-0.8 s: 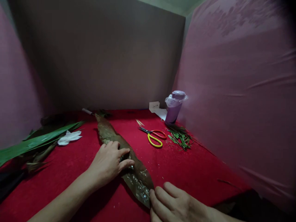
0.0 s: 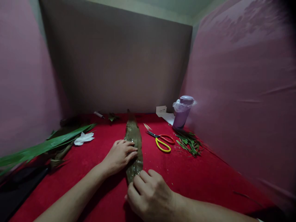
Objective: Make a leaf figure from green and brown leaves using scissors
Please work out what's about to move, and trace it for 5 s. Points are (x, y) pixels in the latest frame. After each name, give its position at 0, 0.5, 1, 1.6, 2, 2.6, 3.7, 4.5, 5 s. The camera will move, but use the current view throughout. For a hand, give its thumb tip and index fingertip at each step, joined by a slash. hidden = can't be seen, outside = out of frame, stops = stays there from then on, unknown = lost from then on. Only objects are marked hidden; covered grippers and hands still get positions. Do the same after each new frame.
crumpled white tissue: (84, 139) (106, 137) (128, 136) (131, 151) (131, 154) (130, 178) (132, 155) (133, 159) (130, 170)
left hand: (137, 153)/(140, 150) (92, 137)/(92, 142) (125, 135)/(126, 135) (132, 153)/(134, 152) (133, 143)/(139, 140) (131, 151)/(139, 140) (134, 153)/(141, 146) (132, 153)/(140, 146) (131, 154)/(140, 142)
right hand: (128, 197)/(134, 195) (119, 217)/(128, 191) (127, 196)/(127, 185) (131, 155)/(134, 154) (134, 157)/(133, 160) (134, 178)/(131, 178) (134, 159)/(132, 160) (135, 165)/(133, 165) (134, 174)/(131, 175)

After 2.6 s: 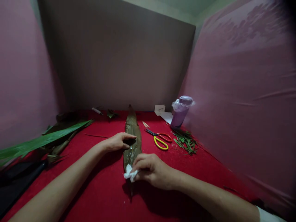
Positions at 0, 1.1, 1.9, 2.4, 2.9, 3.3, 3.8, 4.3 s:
crumpled white tissue: (131, 173) (133, 151) (133, 156) (130, 167) (140, 166) (135, 152) (127, 133) (136, 112)
left hand: (129, 148)/(137, 137) (132, 150)/(139, 143) (131, 149)/(138, 143) (130, 150)/(139, 140) (130, 156)/(140, 142) (130, 156)/(140, 140) (126, 159)/(143, 153) (133, 161)/(143, 153)
right hand: (133, 174)/(130, 173) (134, 156)/(132, 156) (134, 161)/(132, 162) (133, 170)/(130, 171) (142, 167)/(139, 170) (138, 154)/(137, 157) (129, 134)/(129, 133) (135, 112)/(135, 110)

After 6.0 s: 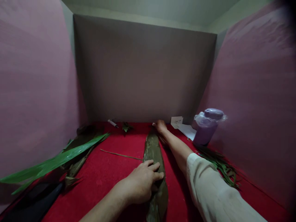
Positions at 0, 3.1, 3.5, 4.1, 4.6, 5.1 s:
long brown leaf: (155, 170) (156, 172) (158, 174) (161, 192) stops
crumpled white tissue: (154, 125) (156, 144) stops
green leaf figure: hidden hidden outside (169, 156) (164, 161) (171, 167)
left hand: (157, 190)/(166, 181) (154, 181)/(165, 174) (158, 179)/(165, 178) (177, 165)/(179, 163) (163, 156)/(167, 159) (160, 152)/(170, 160)

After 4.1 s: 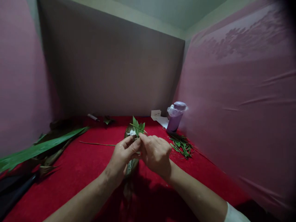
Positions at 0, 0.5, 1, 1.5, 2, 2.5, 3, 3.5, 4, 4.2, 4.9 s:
green leaf figure: (137, 136) (136, 142) (142, 147) (142, 145) (141, 146) (139, 147) (139, 147) (140, 146) (138, 144) stops
left hand: (142, 140)/(145, 140) (135, 138)/(138, 140) (133, 136)/(142, 142) (141, 143)/(140, 143) (134, 138)/(135, 136) (132, 139)/(132, 141) (133, 138)/(132, 140) (137, 140)/(138, 142) (135, 138)/(136, 142) stops
right hand: (141, 145)/(138, 135) (158, 135)/(150, 136) (147, 145)/(149, 152) (146, 146)/(146, 151) (145, 148)/(145, 152) (145, 150)/(144, 155) (144, 150)/(143, 155) (145, 147)/(145, 153) (143, 149)/(141, 154) (144, 149)/(141, 154) (141, 156)/(142, 159)

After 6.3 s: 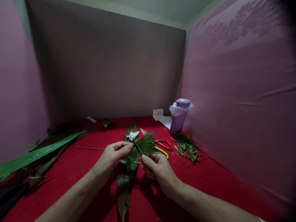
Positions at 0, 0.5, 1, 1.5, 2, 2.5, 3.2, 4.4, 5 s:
green leaf figure: (138, 149) (139, 149) (139, 149) (139, 148) (142, 145) (140, 144) stops
left hand: (132, 145)/(135, 147) (135, 149)/(134, 153) (134, 149)/(135, 152) (135, 150)/(136, 149) (123, 137)/(130, 141) (134, 147)/(136, 149) (132, 146)/(132, 147) (132, 145)/(136, 149) (132, 145)/(135, 148)
right hand: (142, 155)/(141, 162) (141, 157)/(139, 161) (141, 157)/(139, 161) (141, 156)/(139, 161) (145, 152)/(142, 156) (144, 154)/(141, 154) (144, 152)/(143, 157) (144, 152)/(141, 158) (141, 156)/(139, 160)

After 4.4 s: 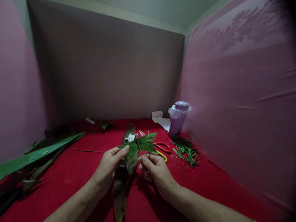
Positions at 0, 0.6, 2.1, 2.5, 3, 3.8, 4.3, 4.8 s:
green leaf figure: (138, 145) (136, 146) (136, 146) (139, 142) (139, 142) (132, 140) (135, 143) (132, 141)
left hand: (130, 148)/(133, 152) (130, 148)/(133, 151) (132, 151)/(139, 155) (135, 156)/(139, 154) (133, 151)/(139, 156) (128, 145)/(135, 150) (138, 158)/(137, 150) (132, 151)/(130, 151)
right hand: (141, 156)/(139, 162) (138, 160)/(136, 163) (141, 158)/(136, 165) (144, 153)/(140, 157) (143, 154)/(141, 158) (138, 160)/(135, 165) (135, 162)/(134, 172) (134, 164)/(134, 167)

